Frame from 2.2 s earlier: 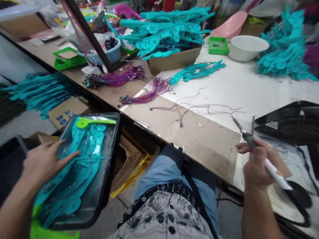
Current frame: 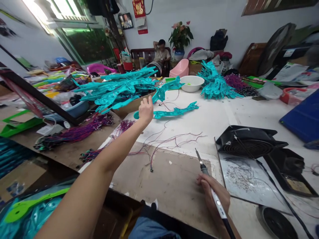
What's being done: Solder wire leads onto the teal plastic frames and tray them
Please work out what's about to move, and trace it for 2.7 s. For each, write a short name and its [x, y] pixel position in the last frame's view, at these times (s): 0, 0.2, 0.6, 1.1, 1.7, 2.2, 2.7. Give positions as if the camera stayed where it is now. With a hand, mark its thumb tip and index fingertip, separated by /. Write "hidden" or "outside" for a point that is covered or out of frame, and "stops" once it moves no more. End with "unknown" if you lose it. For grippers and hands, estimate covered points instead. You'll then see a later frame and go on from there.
soldering iron: [210, 186] [211, 187] [212, 185] [271, 165] [311, 188] [234, 182] [192, 186]
teal plastic frame with wire leads: [160, 94] [160, 100] [147, 75] [149, 83] [195, 111] [179, 184] [181, 238]
left hand: [150, 107]/[150, 97] [149, 107]/[151, 100] [154, 96]/[145, 90] [182, 120]/[172, 121] [159, 210]/[159, 190] outside/[121, 200] [97, 225]/[112, 202]
right hand: [203, 180]/[199, 176] [203, 180]/[200, 176] [205, 179]/[202, 174] [228, 154]/[251, 149] [243, 147]/[268, 136] [201, 179]/[212, 163] [185, 188]/[181, 184]

